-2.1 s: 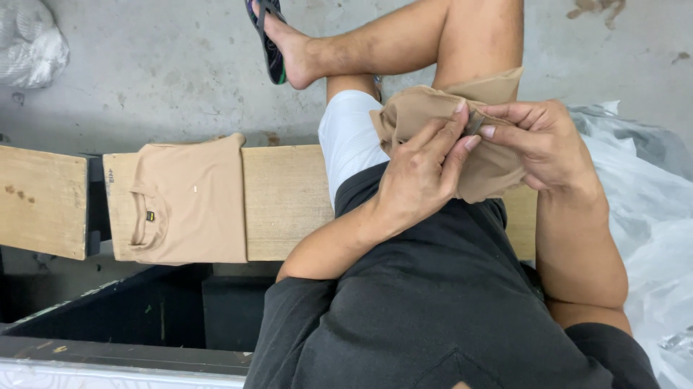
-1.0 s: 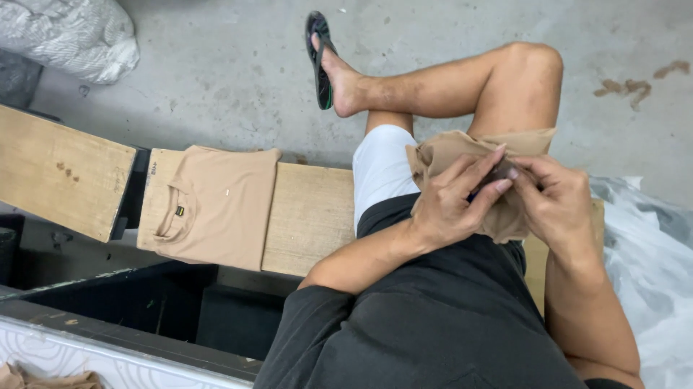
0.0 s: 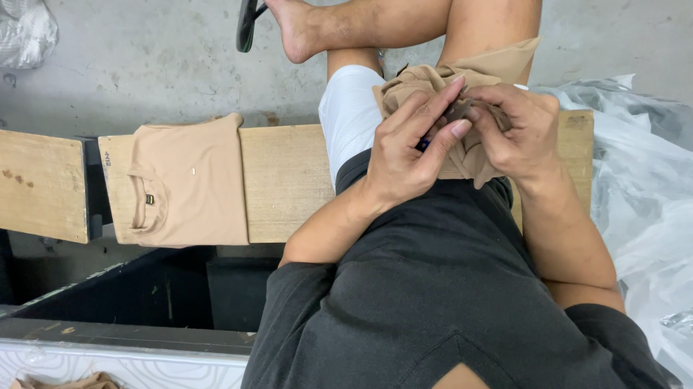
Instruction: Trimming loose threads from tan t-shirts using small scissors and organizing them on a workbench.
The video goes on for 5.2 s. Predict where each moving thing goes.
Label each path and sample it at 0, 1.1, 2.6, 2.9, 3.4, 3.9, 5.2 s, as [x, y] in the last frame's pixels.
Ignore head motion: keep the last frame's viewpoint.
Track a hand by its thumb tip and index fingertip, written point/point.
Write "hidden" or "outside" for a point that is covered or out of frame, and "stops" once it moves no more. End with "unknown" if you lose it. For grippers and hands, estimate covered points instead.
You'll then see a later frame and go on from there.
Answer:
tan t-shirt: [457, 108] [456, 116] [458, 102] [453, 103] [455, 113] [452, 105] [473, 126]
blue-handled thread snips: [444, 121] [426, 103] [405, 97] [394, 90] [406, 113] [403, 131] [330, 159]
left hand: [465, 121]/[460, 78] [434, 112]/[434, 86] [419, 79]/[426, 86] [411, 64]/[414, 69] [426, 76]/[431, 86] [417, 89]/[420, 103] [343, 126]/[341, 137]
right hand: [470, 101]/[467, 96] [478, 98]/[479, 102] [433, 86]/[445, 88] [432, 78]/[442, 80] [429, 80]/[434, 67] [430, 61]/[435, 66] [429, 72]/[452, 79]

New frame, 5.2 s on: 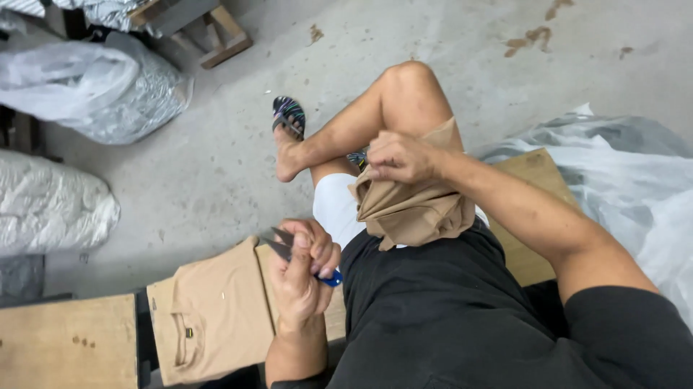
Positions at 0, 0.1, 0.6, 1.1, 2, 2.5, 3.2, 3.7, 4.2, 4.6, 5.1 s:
tan t-shirt: [417, 200] [416, 197] [425, 205] [426, 205] [414, 200] [408, 200] [411, 198] [394, 201] [388, 192] [383, 202] [384, 204]
blue-handled thread snips: [300, 257] [322, 257] [297, 252] [340, 224] [338, 244] [353, 247] [318, 230] [350, 219] [326, 209] [302, 199] [304, 185]
left hand: [303, 232]/[304, 240] [332, 233]/[332, 242] [302, 227]/[305, 240] [351, 222]/[348, 218] [353, 235]/[357, 238] [363, 241]/[362, 253] [336, 214]/[334, 202] [358, 209]/[356, 211] [357, 221]/[365, 202] [313, 182]/[321, 193] [316, 170]/[331, 176]
right hand: [367, 175]/[390, 172] [367, 160]/[390, 159] [370, 193]/[378, 193] [366, 207]/[377, 199] [390, 186]/[391, 185] [395, 177]/[397, 175] [414, 152]/[415, 151] [396, 178]/[394, 151] [395, 193]/[391, 193] [420, 169]/[412, 173] [411, 193]/[415, 190]

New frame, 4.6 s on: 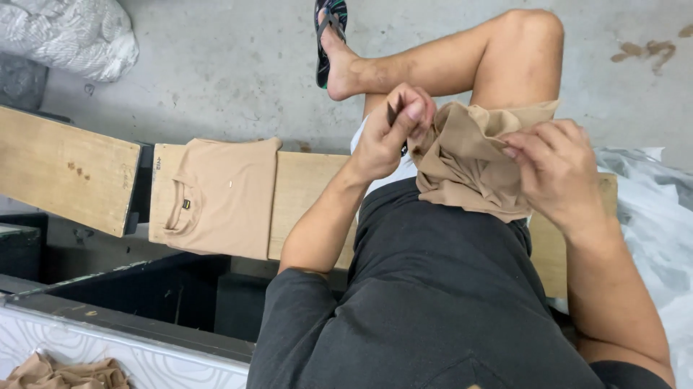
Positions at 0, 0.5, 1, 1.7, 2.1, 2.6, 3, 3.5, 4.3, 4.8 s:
tan t-shirt: [471, 160] [473, 162] [492, 154] [498, 161] [497, 173] [494, 175] [495, 171] [488, 170] [485, 168] [481, 164]
blue-handled thread snips: [394, 119] [411, 103] [423, 118] [441, 141] [421, 176] [471, 181] [502, 184] [496, 183] stops
left hand: [419, 104]/[416, 120] [439, 90]/[444, 105] [350, 39]/[354, 37] [488, 157]/[491, 152] [467, 177]/[455, 181] [482, 192]/[489, 147] [502, 201]/[500, 157] [496, 200]/[493, 157] stops
right hand: [518, 140]/[508, 141] [493, 162]/[499, 161] [603, 147]/[595, 135] [493, 160]/[489, 146] [564, 179]/[563, 182] [527, 167]/[514, 159] [521, 181]/[516, 163] [517, 181]/[512, 165] [512, 183]/[510, 167] [510, 178]/[503, 169]

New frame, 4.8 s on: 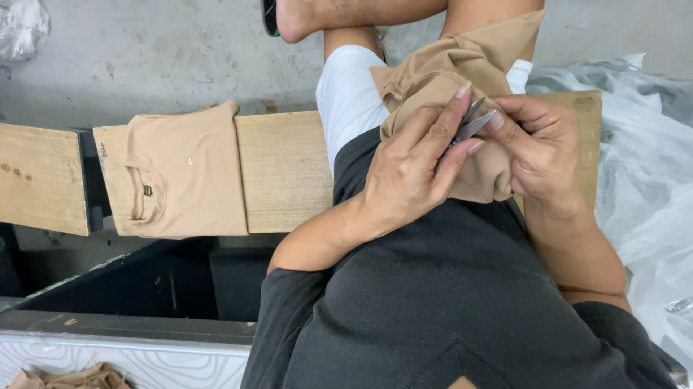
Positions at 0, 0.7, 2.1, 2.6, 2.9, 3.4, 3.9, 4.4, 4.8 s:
blue-handled thread snips: [468, 125] [468, 126] [462, 131] [460, 126] [458, 124] [346, 126] [420, 137] [392, 108] [468, 211]
left hand: [476, 139]/[464, 92] [471, 143]/[459, 97] [465, 148]/[453, 101] [461, 145]/[448, 100] [461, 145]/[446, 99] [357, 134]/[344, 87] [477, 144]/[434, 118] [419, 100]/[429, 107] [445, 203]/[494, 188]
right hand: [490, 114]/[481, 104] [494, 118]/[485, 101] [487, 123]/[481, 104] [484, 122]/[477, 105] [482, 122]/[480, 113] [471, 114]/[478, 105] [469, 117]/[477, 96] [472, 115]/[460, 95] [450, 83]/[434, 69]

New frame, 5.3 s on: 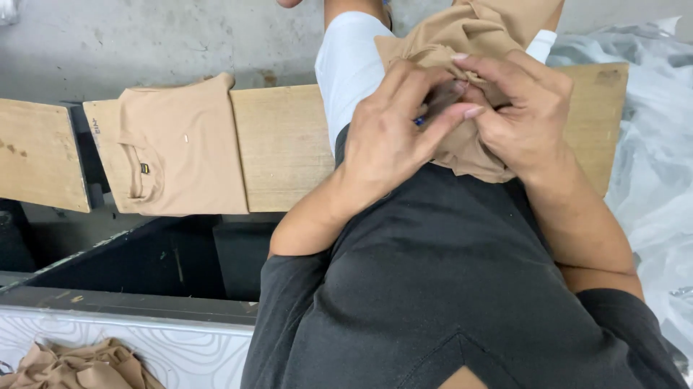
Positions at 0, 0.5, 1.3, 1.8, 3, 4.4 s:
tan t-shirt: [460, 78] [458, 86] [460, 101] [461, 95] [455, 97] [456, 99]
blue-handled thread snips: [435, 105] [421, 101] [348, 115] [357, 139] [413, 126] [405, 126]
left hand: [472, 110]/[450, 85] [439, 97]/[434, 103] [380, 101]/[386, 122] [379, 126]/[384, 142] [393, 137]/[398, 139] [422, 126]/[417, 136]
right hand: [466, 73]/[461, 57] [466, 80]/[459, 55] [424, 99]/[415, 91] [446, 85]/[431, 89] [458, 103]/[453, 94] [478, 101]/[458, 94]

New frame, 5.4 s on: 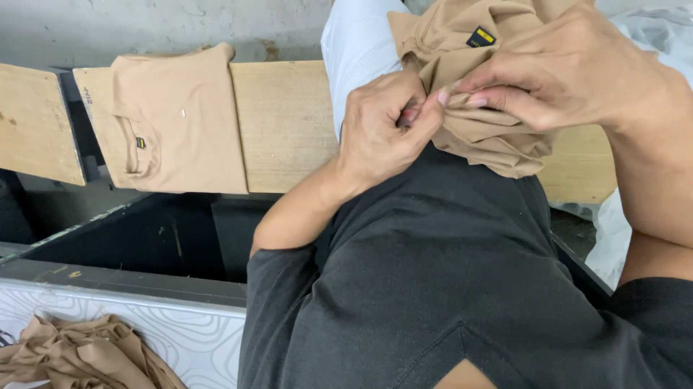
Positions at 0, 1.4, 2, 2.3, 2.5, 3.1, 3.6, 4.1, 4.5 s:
tan t-shirt: [476, 92] [478, 99] [477, 92] [484, 78] [485, 83] [482, 77] [478, 76] [483, 74] [495, 33]
blue-handled thread snips: [405, 119] [393, 126] [416, 96] [431, 75] [407, 77] [424, 112] [369, 68] [429, 102] [450, 137]
left hand: [444, 93]/[403, 125] [419, 127]/[386, 138] [421, 65]/[467, 52] [447, 68]/[452, 58] [437, 69]/[466, 15] [452, 59]/[461, 56] [406, 32]/[416, 10] [435, 52]/[454, 53] [449, 99]/[468, 108]
right hand: [472, 93]/[465, 88] [550, 38]/[523, 47] [579, 66]/[578, 43] [485, 86]/[507, 68] [497, 72]/[503, 58] [478, 82]/[490, 71] [491, 65]/[499, 50] [481, 69]/[486, 57] [475, 97]/[470, 90]

